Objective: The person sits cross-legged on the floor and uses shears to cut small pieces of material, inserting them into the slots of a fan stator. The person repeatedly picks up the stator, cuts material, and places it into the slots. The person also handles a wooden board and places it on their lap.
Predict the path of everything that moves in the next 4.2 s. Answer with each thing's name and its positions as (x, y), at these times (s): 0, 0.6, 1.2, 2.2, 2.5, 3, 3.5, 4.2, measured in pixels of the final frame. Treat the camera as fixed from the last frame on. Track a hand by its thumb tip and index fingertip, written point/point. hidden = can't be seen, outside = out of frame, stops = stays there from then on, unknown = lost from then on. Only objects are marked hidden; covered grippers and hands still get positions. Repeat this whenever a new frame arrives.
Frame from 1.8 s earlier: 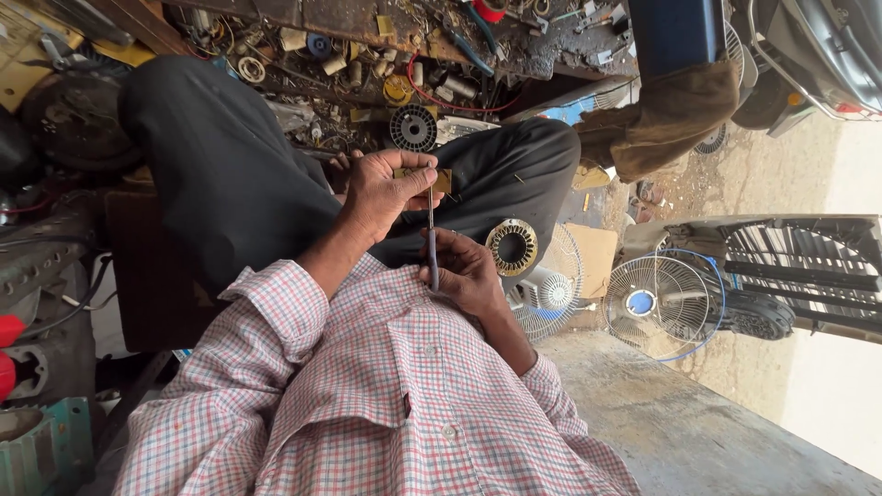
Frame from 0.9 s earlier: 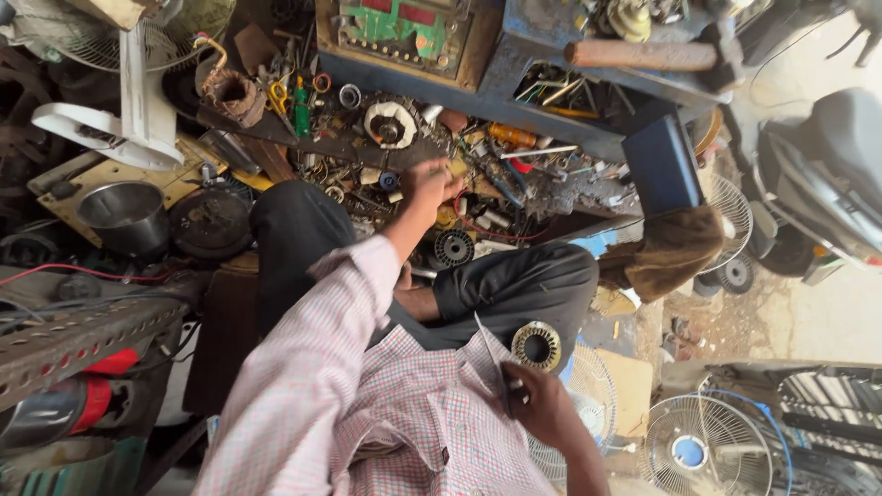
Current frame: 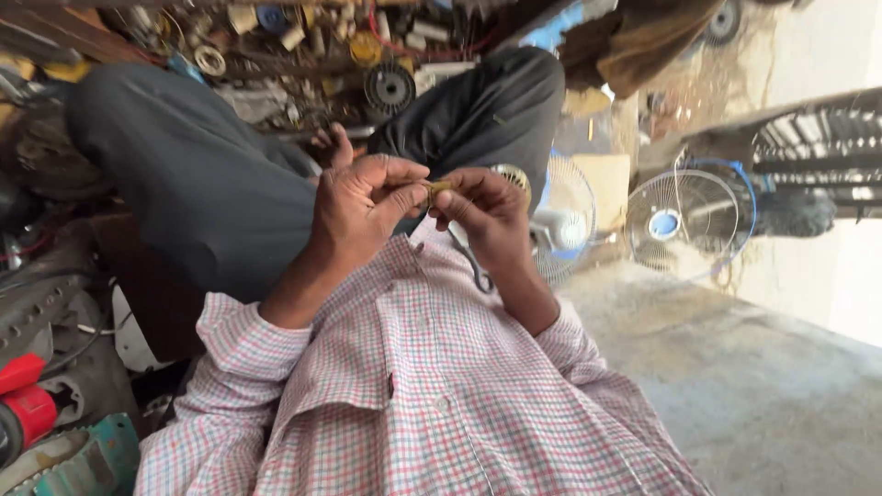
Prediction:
small yellow insulation paper piece: (433, 192) (358, 161) (440, 199) (441, 204) (441, 205) (437, 205) (438, 204) hidden
small yellow insulation paper piece: (440, 187) (514, 155) (518, 132) stops
left hand: (418, 185)/(416, 166) (354, 162)/(352, 137) (431, 193)/(428, 183) (436, 207)/(434, 197) (439, 206)/(434, 194) (434, 205)/(428, 204) (439, 208)/(431, 203) (446, 392)/(483, 368)
right hand: (447, 196)/(444, 186) (529, 157)/(526, 148) (462, 195)/(458, 185) (452, 205)/(445, 197) (452, 205)/(446, 197) (443, 209)/(441, 206) (453, 208)/(447, 201) (524, 390)/(517, 366)

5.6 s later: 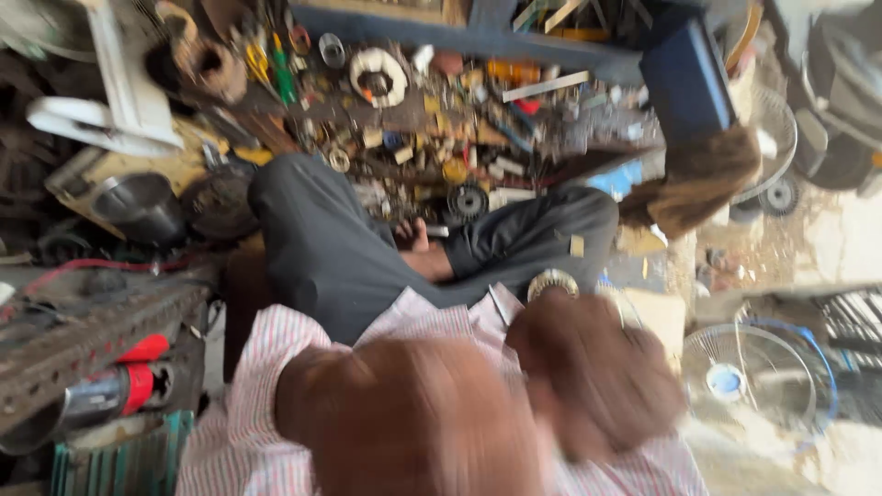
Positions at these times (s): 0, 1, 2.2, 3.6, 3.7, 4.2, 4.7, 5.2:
small yellow insulation paper piece: hidden (472, 271) (488, 261) (496, 296) (511, 329) hidden hidden hidden
left hand: (494, 433)/(516, 421) (465, 275)/(465, 272) (482, 262)/(481, 261) (489, 292)/(491, 296) (482, 318)/(492, 330) outside outside outside
right hand: (532, 382)/(532, 357) (479, 274)/(477, 268) (498, 264)/(492, 261) (504, 302)/(507, 297) (513, 335)/(520, 334) outside outside outside

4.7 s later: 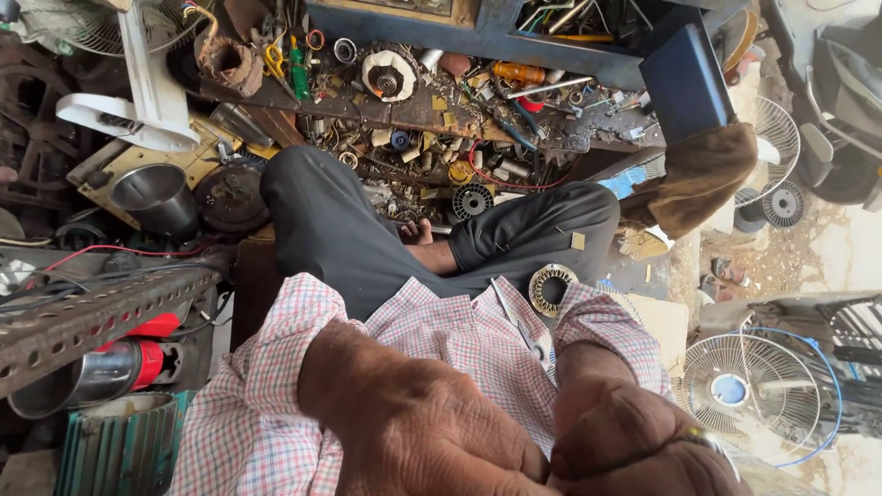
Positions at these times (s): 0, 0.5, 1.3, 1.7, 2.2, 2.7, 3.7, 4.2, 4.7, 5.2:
slotted metal fan stator: (553, 289) (553, 289) (553, 289) (553, 289) (553, 289) (553, 289) (546, 278) (544, 277) (530, 271) (524, 268)
small yellow insulation paper piece: hidden hidden (484, 265) (494, 271) (489, 279) (500, 277) (508, 272) (513, 269) (507, 264) hidden
left hand: (520, 479)/(559, 493) (486, 462)/(532, 475) (479, 266)/(478, 264) (479, 287)/(487, 277) (487, 285)/(483, 279) (495, 285)/(498, 269) (488, 276)/(495, 268) (510, 272)/(508, 260) (508, 262)/(509, 251) (499, 260)/(505, 256)
right hand: outside/(596, 479) (624, 452)/(602, 427) (494, 271)/(494, 261) (505, 272)/(506, 267) (496, 280)/(497, 275) (501, 284)/(500, 277) (572, 282)/(557, 246) (593, 283)/(534, 240) (577, 280)/(526, 241) (554, 280)/(524, 238)

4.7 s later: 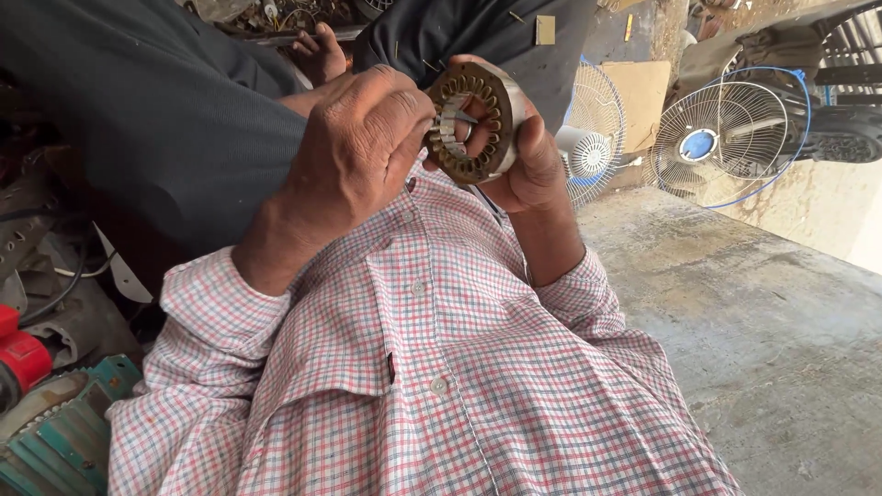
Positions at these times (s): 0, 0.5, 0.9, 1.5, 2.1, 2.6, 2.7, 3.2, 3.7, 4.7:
slotted metal fan stator: (471, 123) (464, 121) (468, 121) (465, 117) (470, 114) (445, 93) (439, 91) (442, 86) (473, 105) (492, 152)
left hand: (433, 119)/(430, 103) (421, 111)/(428, 103) (426, 137)/(421, 102) (420, 117)/(419, 102) (413, 110)/(404, 104) (424, 142)/(410, 106) (413, 139)/(406, 105) (411, 145)/(403, 109) (404, 117)/(391, 81) (399, 78)/(386, 59)
right hand: (543, 128)/(458, 63) (509, 136)/(454, 61) (517, 128)/(452, 64) (523, 110)/(444, 57) (531, 111)/(451, 54) (502, 86)/(453, 36) (475, 86)/(449, 31) (441, 104)/(449, 28) (458, 104)/(457, 40) (516, 117)/(511, 85)

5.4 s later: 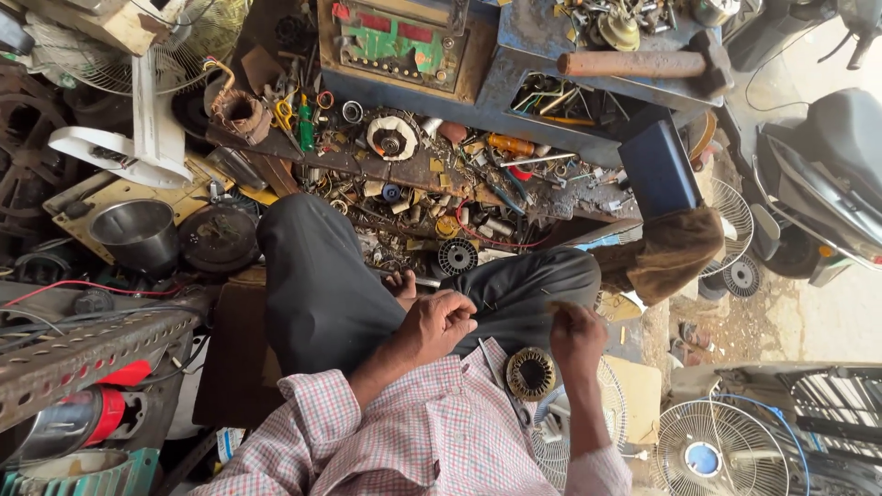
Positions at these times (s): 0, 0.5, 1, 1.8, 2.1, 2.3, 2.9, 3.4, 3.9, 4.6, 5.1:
small yellow insulation paper piece: (560, 306) (489, 296) (495, 315) (484, 314) (486, 316) (484, 315) (486, 319) (487, 317) (485, 318) hidden hidden
left hand: (476, 323)/(471, 310) (469, 306)/(470, 289) (478, 324)/(477, 306) (476, 328)/(475, 323) (477, 333)/(478, 324) (478, 332)/(477, 327) (482, 341)/(479, 335) (484, 337)/(478, 333) (476, 332)/(472, 333) (456, 330)/(454, 330) (464, 328)/(468, 326)
right hand: (555, 308)/(554, 300) (509, 319)/(501, 313) (502, 334)/(496, 331) (486, 337)/(483, 329) (490, 336)/(487, 330) (491, 336)/(488, 330) (493, 339)/(489, 335) (490, 336)/(488, 334) (486, 338)/(482, 334) (460, 344)/(464, 341) (461, 347)/(464, 346)

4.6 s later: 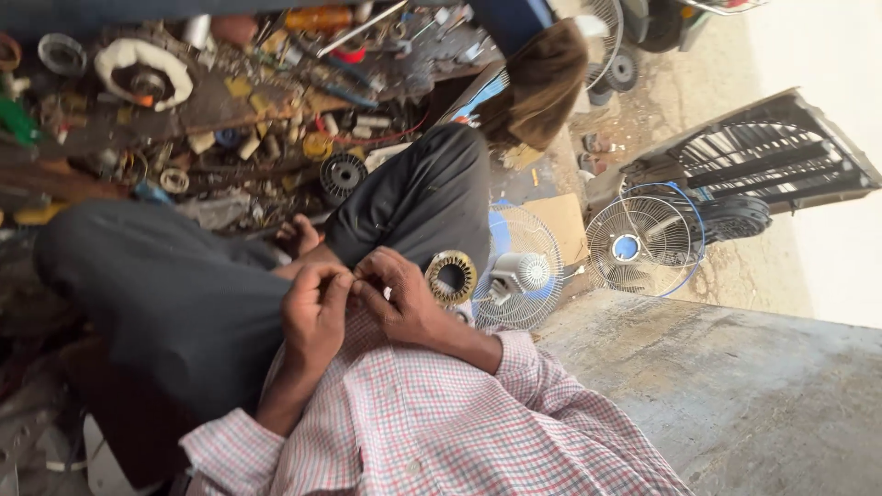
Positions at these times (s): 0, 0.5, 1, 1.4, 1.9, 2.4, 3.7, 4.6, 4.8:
small yellow insulation paper piece: hidden hidden (357, 262) (356, 266) (360, 264) (360, 261) (357, 286) hidden hidden
left hand: (347, 272)/(345, 272) (351, 270)/(354, 265) (351, 267)/(348, 265) (349, 270)/(343, 274) (354, 267)/(349, 270) (355, 266)/(352, 263) (339, 284)/(350, 286) outside outside
right hand: (357, 284)/(361, 279) (361, 285)/(364, 281) (364, 265)/(357, 261) (364, 263)/(362, 262) (367, 264)/(361, 262) (368, 257)/(362, 257) (373, 281)/(366, 276) (497, 495)/(459, 477) (492, 495)/(456, 481)

